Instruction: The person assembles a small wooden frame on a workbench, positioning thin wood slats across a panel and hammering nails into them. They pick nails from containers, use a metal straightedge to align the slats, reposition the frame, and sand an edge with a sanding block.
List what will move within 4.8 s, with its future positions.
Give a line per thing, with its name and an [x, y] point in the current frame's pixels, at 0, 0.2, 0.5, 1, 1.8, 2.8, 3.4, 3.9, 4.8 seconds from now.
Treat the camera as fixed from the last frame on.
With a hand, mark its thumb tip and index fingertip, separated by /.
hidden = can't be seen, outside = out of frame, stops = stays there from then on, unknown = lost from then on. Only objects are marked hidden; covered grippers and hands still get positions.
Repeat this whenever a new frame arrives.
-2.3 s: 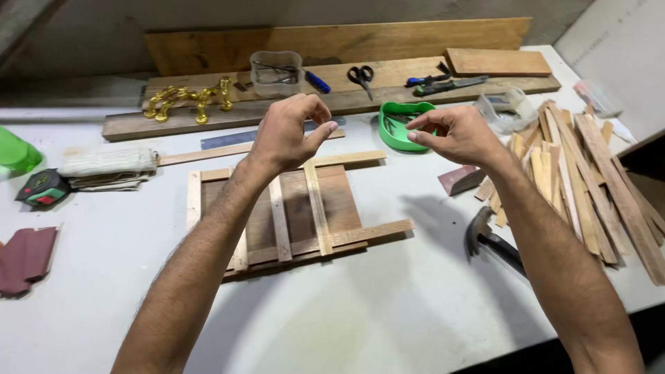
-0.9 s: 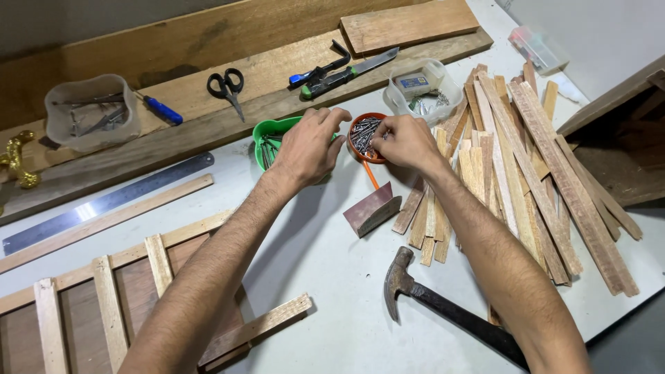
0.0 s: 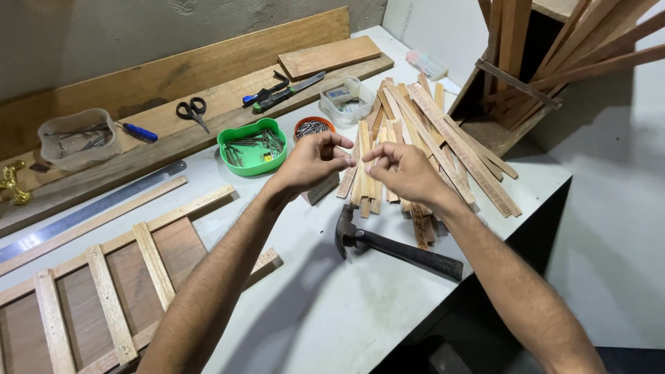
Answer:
claw hammer with black handle: [393, 247] [393, 247] [383, 243] [322, 213] [228, 231] [186, 224] [179, 212] [201, 240] [172, 222]
small steel nail: [359, 160] [349, 162] [329, 163] [165, 193] [123, 244] [133, 241] [133, 240] [129, 242] [115, 251]
left hand: [350, 161]/[350, 148] [345, 166]/[346, 159] [327, 169]/[327, 158] [173, 194]/[174, 190] [132, 242]/[130, 240] [142, 239]/[142, 239] [143, 240]/[144, 240] [140, 242]/[137, 237] [152, 298]/[146, 275]
right hand: [369, 173]/[367, 165] [375, 244]/[376, 220] [376, 253]/[375, 234] [297, 213]/[301, 219] [190, 235]/[195, 238] [132, 226]/[144, 220] [124, 212]/[139, 214] [152, 243]/[170, 245] [105, 224]/[125, 226]

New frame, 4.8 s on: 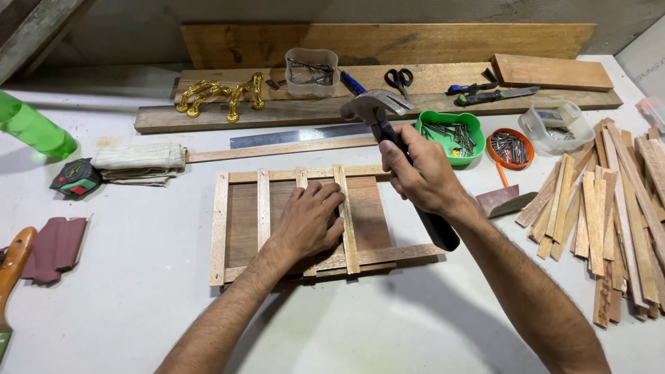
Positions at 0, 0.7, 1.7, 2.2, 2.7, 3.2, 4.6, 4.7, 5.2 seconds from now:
claw hammer with black handle: [407, 166] [416, 150] [383, 199] [410, 164] [428, 192] [476, 230] [486, 239] stops
slatted wooden frame with plywood panel: [306, 223] [306, 223] [306, 223] [306, 223] [306, 223] [306, 223] [297, 198] stops
left hand: [338, 219]/[337, 197] [340, 220]/[338, 197] [341, 219]/[340, 195] [341, 220]/[339, 195] [340, 218]/[339, 194] [339, 213]/[338, 191] [325, 252]/[316, 226] [335, 250]/[323, 226] [341, 250]/[331, 228]
right hand: [383, 145]/[384, 153] [394, 134]/[393, 137] [363, 174]/[367, 187] [405, 125]/[386, 134] [401, 158]/[404, 174] [455, 209]/[464, 205] [361, 251]/[355, 221] [357, 254]/[354, 224] [355, 254]/[356, 225]

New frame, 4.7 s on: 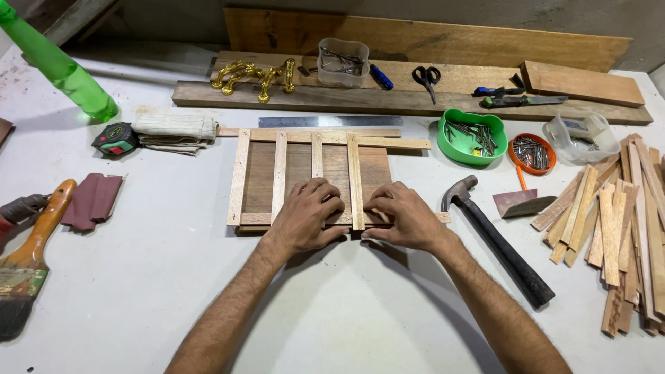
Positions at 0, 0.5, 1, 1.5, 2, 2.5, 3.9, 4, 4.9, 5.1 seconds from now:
steel ruler: [330, 122] [330, 122] [330, 122] [330, 122] [330, 122] [330, 122] [312, 113] [313, 114] [316, 92] [325, 73]
left hand: [346, 233]/[337, 209] [352, 234]/[344, 213] [351, 232]/[345, 212] [362, 215]/[346, 193] [513, 225]/[500, 198] [570, 236]/[564, 209] [272, 119]/[266, 105] [273, 122]/[265, 107] [278, 92]/[266, 85] [282, 66]/[264, 54]
right hand: [367, 239]/[367, 210] [366, 239]/[369, 212] [365, 235]/[369, 211] [401, 239]/[405, 212] [561, 264]/[571, 254] [611, 266]/[613, 265] [355, 116]/[353, 111] [352, 117]/[351, 109] [360, 98]/[368, 92] [373, 71]/[377, 65]

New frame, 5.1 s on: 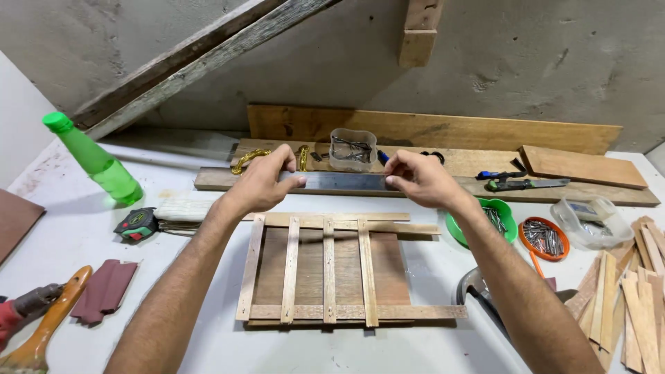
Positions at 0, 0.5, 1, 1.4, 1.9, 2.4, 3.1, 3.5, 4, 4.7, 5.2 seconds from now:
steel ruler: [343, 182] [440, 247] [440, 292] [431, 292] [431, 299] [431, 297] [448, 274] [327, 226] [319, 201] [325, 200] [318, 204]
left hand: [303, 178]/[288, 169] [359, 247]/[340, 237] [335, 302]/[329, 278] [339, 304]/[332, 282] [338, 306]/[333, 282] [337, 304]/[334, 283] [371, 310]/[366, 283] [290, 253]/[284, 235] [285, 214]/[275, 200] [295, 231]/[282, 217] [340, 299]/[333, 270]
right hand: [387, 180]/[391, 174] [396, 269]/[392, 244] [401, 298]/[398, 287] [394, 298]/[398, 291] [393, 303]/[399, 296] [390, 303]/[399, 297] [376, 297]/[379, 275] [367, 235]/[365, 217] [354, 202]/[350, 186] [366, 214]/[367, 198] [379, 295]/[379, 267]

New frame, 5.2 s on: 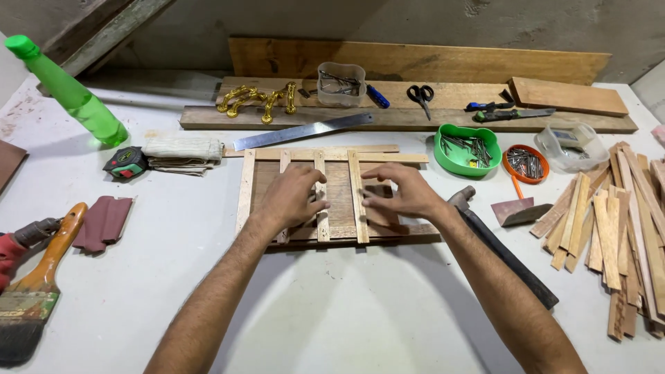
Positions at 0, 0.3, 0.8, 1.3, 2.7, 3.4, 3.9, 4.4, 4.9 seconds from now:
small steel nail: hidden hidden hidden hidden hidden hidden hidden [546, 158] [595, 161]
left hand: [329, 208]/[322, 183] [357, 243]/[349, 209] [363, 252]/[355, 210] [379, 232]/[370, 199] [529, 173]/[532, 154] [522, 170]/[525, 155] [518, 172]/[523, 160] [530, 166]/[536, 154] [589, 163]/[590, 156]
right hand: [366, 201]/[366, 177] [373, 255]/[361, 201] [369, 251]/[360, 204] [391, 245]/[388, 198] [542, 172]/[541, 170] [522, 173]/[536, 179] [526, 175]/[530, 176] [551, 160]/[550, 160] [610, 166]/[615, 155]

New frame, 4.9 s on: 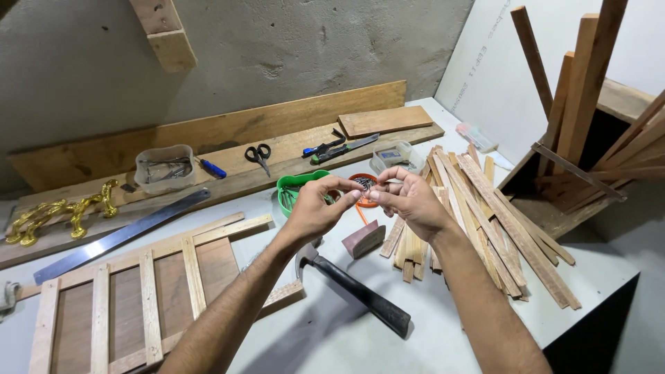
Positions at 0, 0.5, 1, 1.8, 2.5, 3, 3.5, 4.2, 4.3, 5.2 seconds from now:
claw hammer with black handle: [351, 286] [351, 286] [341, 282] [252, 284] [275, 304] [254, 312] [255, 325] [260, 314] [258, 299] [254, 321]
small steel nail: [365, 192] [323, 220] [246, 250] [137, 314] [209, 324] stops
left hand: [358, 196]/[360, 189] [320, 224]/[322, 220] [241, 258]/[245, 247] [136, 323]/[137, 313] [205, 327]/[205, 320] [205, 332]/[202, 329] stops
right hand: [375, 193]/[379, 181] [326, 263]/[331, 243] [320, 282]/[331, 271] [216, 278]/[232, 280] [242, 303]/[257, 308] [222, 323]/[231, 313] [226, 340]/[240, 330] [233, 329]/[241, 317] [231, 315]/[237, 301] [228, 332]/[238, 324]

